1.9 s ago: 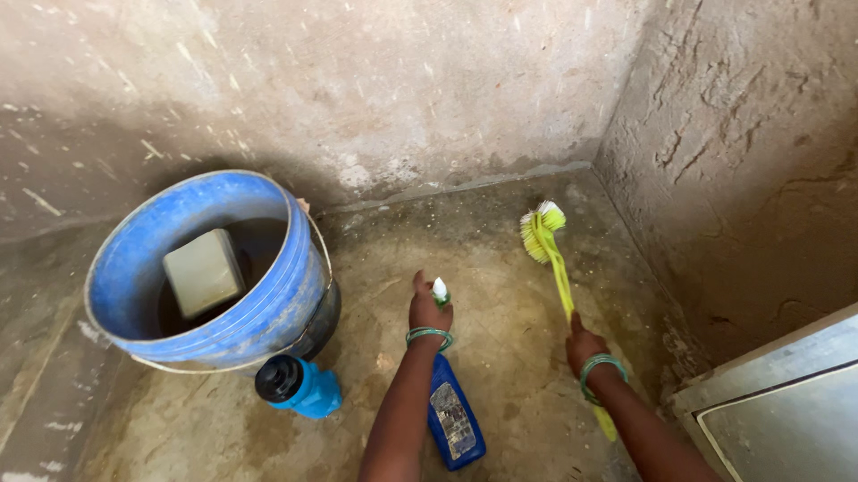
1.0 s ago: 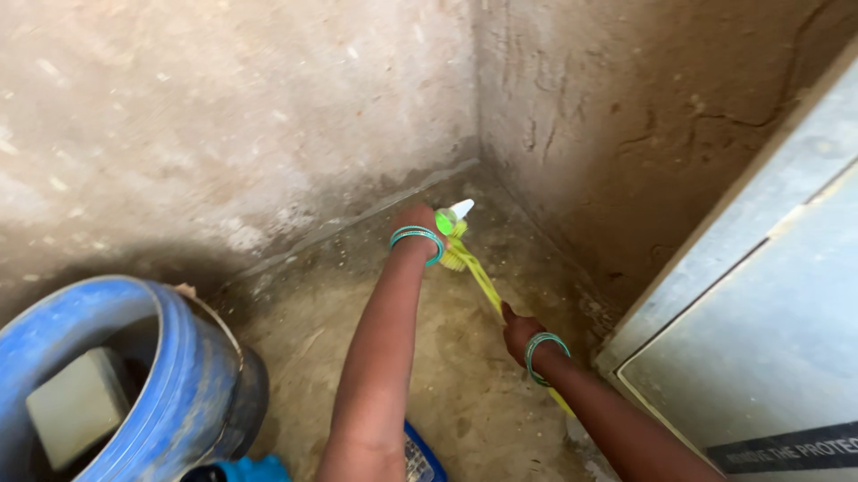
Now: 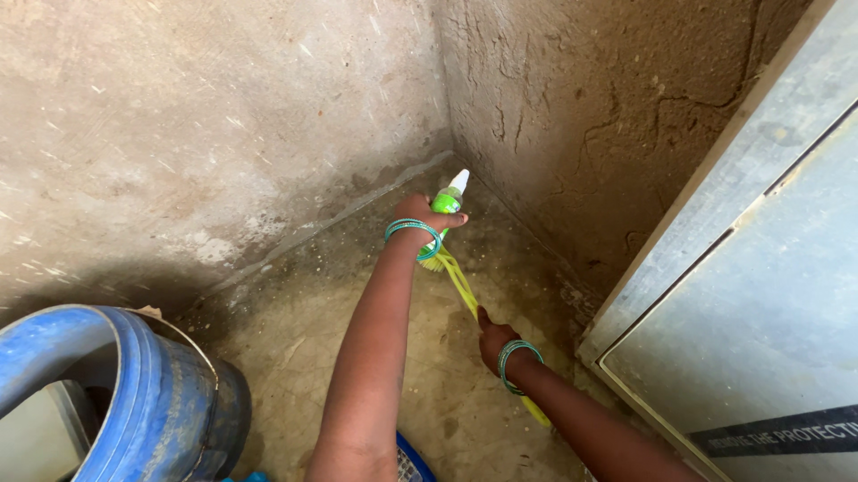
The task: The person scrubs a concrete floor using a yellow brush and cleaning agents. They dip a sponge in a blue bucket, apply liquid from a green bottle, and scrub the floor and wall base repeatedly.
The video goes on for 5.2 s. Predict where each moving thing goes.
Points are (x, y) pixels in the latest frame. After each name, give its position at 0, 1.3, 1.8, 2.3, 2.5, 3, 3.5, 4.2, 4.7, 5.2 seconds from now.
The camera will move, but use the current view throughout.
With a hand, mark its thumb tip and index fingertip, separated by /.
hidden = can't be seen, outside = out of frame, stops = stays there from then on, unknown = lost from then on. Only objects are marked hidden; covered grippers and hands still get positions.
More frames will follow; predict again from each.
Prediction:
yellow long-handled scrub brush: (472, 303) (473, 306) (474, 306) (475, 307) (475, 305) (481, 299) (480, 290) (483, 297) (478, 298) (509, 307)
small green spray bottle: (441, 217) (440, 225) (445, 226) (451, 230) (452, 229) (456, 229) hidden hidden (423, 207) (300, 338)
left hand: (462, 221)/(435, 217) (464, 208)/(446, 150) (467, 209)/(457, 168) (463, 211)/(460, 171) (469, 213)/(461, 167) (469, 206)/(467, 161) (479, 209)/(482, 161) (478, 207)/(476, 160) (442, 180)/(414, 133) (317, 313)/(283, 308)
right hand: (483, 339)/(483, 306) (486, 344)/(484, 309) (487, 344)/(486, 308) (486, 343)/(486, 308) (487, 342)/(486, 307) (501, 334)/(491, 300) (493, 336)/(491, 294) (493, 346)/(493, 300) (487, 347)/(489, 305) (519, 359)/(520, 319)

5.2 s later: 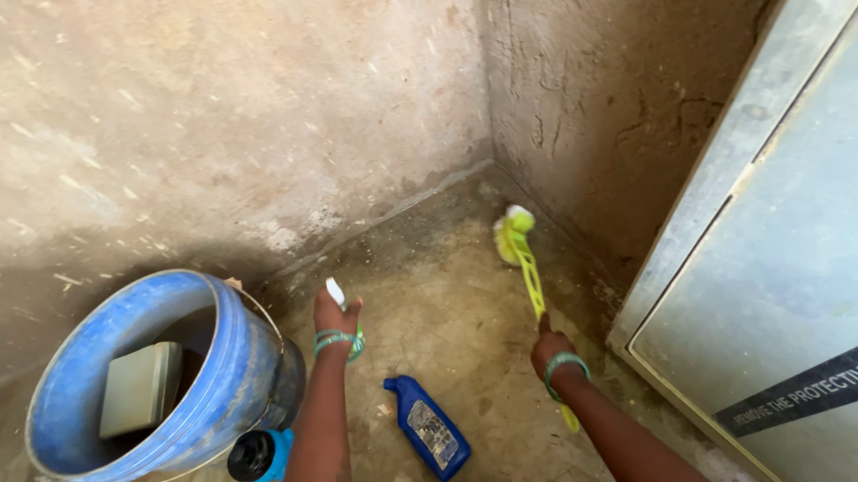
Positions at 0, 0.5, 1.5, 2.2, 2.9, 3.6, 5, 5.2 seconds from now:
yellow long-handled scrub brush: (538, 303) (552, 286) (564, 317) (563, 304) (583, 299) (556, 259) (527, 220) (522, 226)
small green spray bottle: (346, 321) (340, 376) (332, 365) stops
metal door: (761, 261) (761, 261) (794, 279) (811, 278) (771, 276) (719, 279) (647, 238) (647, 238)
left hand: (362, 299)/(333, 293) (344, 355)/(323, 353) (787, 433)/(757, 352) (706, 333)/(697, 258) (695, 326)/(696, 272) (658, 320)/(689, 279) (575, 260)/(551, 248) (671, 236)/(631, 185)
right hand: (546, 350)/(548, 315) (561, 336)/(566, 305) (613, 384)/(612, 347) (579, 356)/(559, 331) (584, 363)/(560, 342) (569, 302)/(564, 274) (542, 241)/(536, 219) (546, 252)/(540, 229)

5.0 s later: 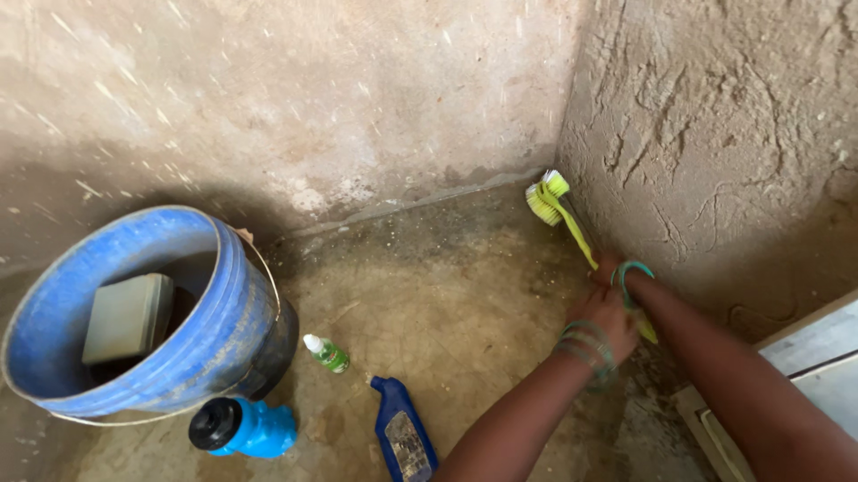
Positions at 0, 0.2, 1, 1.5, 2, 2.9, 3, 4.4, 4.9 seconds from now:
yellow long-handled scrub brush: (585, 246) (576, 252) (566, 247) (545, 277) (574, 321) (509, 273) (466, 289) (564, 306) (478, 316)
left hand: (638, 319)/(611, 294) (791, 339)/(749, 256) (530, 294)/(518, 275) (573, 287)/(557, 287) (603, 363)/(588, 346) (541, 298)/(532, 298) (507, 313)/(500, 307) (598, 353)/(573, 322) (526, 348)/(501, 354)
right hand: (595, 275)/(595, 247) (597, 288)/(596, 261) (564, 330)/(567, 307) (546, 337)/(549, 323) (564, 374)/(565, 347) (526, 337)/(518, 325) (501, 343)/(492, 334) (543, 345)/(547, 325) (499, 363)/(496, 345)

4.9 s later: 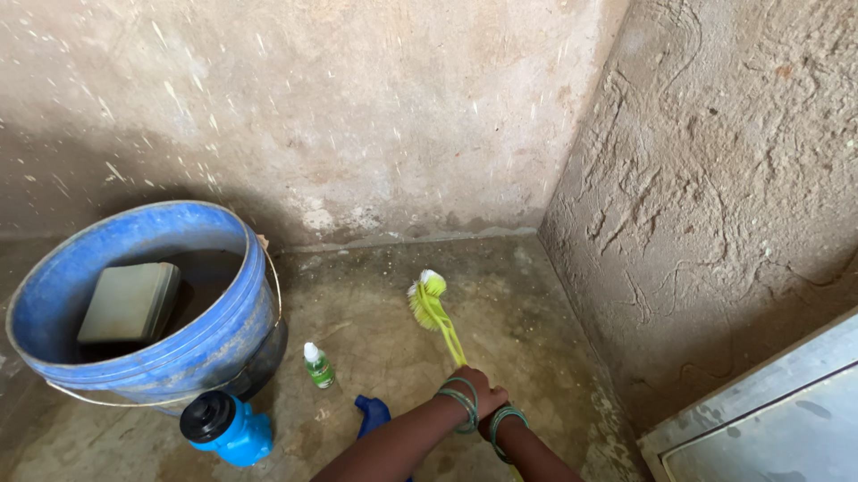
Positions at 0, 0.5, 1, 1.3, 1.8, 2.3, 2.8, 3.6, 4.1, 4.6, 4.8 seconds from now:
yellow long-handled scrub brush: (460, 359) (522, 370) (479, 350) (529, 353) (435, 338) (510, 339) (479, 313) (472, 306) (469, 321) (530, 352) (549, 365)
left hand: (504, 393)/(478, 398) (551, 412)/(527, 400) (515, 376)/(494, 374) (535, 383)/(533, 367) (450, 363)/(447, 340) (512, 369)/(513, 348) (490, 348)/(491, 337) (476, 343)/(482, 318) (483, 354)/(476, 334) (533, 384)/(533, 364) (545, 406)/(552, 381)
right hand: (474, 408)/(472, 390) (499, 406)/(501, 391) (495, 411)/(489, 397) (519, 405)/(524, 396) (463, 389)/(460, 362) (493, 398)/(516, 365) (486, 361)/(494, 350) (477, 350)/(482, 333) (480, 381)/(484, 365) (526, 408)/(540, 386) (533, 427)/(559, 399)

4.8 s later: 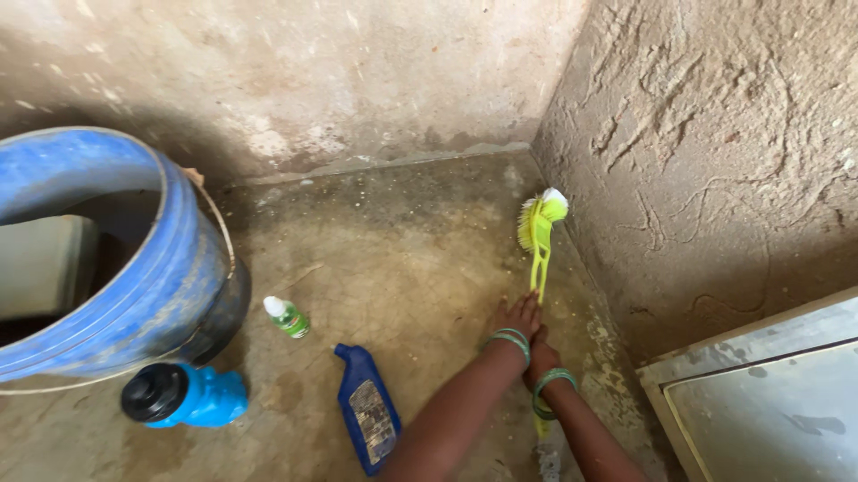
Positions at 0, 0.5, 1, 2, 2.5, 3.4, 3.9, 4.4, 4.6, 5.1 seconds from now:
yellow long-handled scrub brush: (538, 292) (463, 313) (454, 334) (432, 344) (488, 310) (452, 274) (485, 251) (375, 267) (404, 252) (449, 262)
left hand: (532, 332)/(540, 307) (493, 355)/(486, 326) (489, 379)/(484, 345) (457, 375)/(446, 335) (506, 363)/(501, 320) (470, 318)/(469, 303) (478, 280)/(483, 249) (399, 299)/(397, 271) (417, 287)/(415, 261) (459, 296)/(464, 283)
right hand: (520, 354)/(546, 326) (486, 380)/(486, 349) (481, 414)/(479, 382) (468, 423)/(468, 378) (485, 382)/(497, 349) (469, 332)/(472, 312) (465, 297)/(490, 273) (413, 319)/(405, 287) (420, 306)/(427, 273) (456, 318)/(463, 295)

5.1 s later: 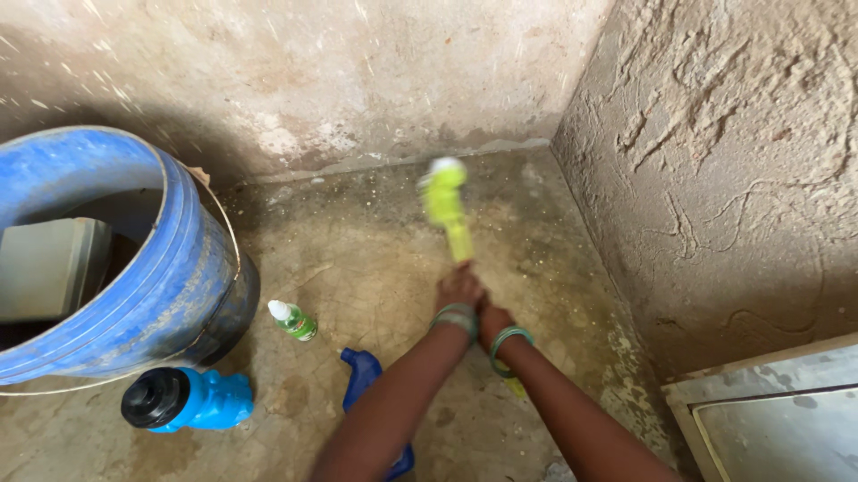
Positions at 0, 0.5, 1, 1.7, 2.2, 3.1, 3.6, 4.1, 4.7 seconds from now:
yellow long-handled scrub brush: (465, 262) (493, 281) (467, 313) (565, 321) (458, 331) (436, 333) (481, 302) (450, 259) (382, 257)
left hand: (475, 298)/(480, 284) (511, 316)/(506, 296) (487, 359)/(485, 333) (556, 370)/(568, 339) (487, 377)/(485, 344) (483, 377)/(492, 343) (415, 258)/(414, 241) (264, 248)/(252, 217) (203, 238)/(180, 213)
right hand: (472, 320)/(479, 297) (511, 321)/(511, 322) (487, 388)/(491, 354) (545, 391)/(573, 355) (498, 405)/(494, 360) (465, 403)/(467, 377) (485, 354)/(498, 318) (458, 301)/(468, 270) (412, 301)/(412, 273)

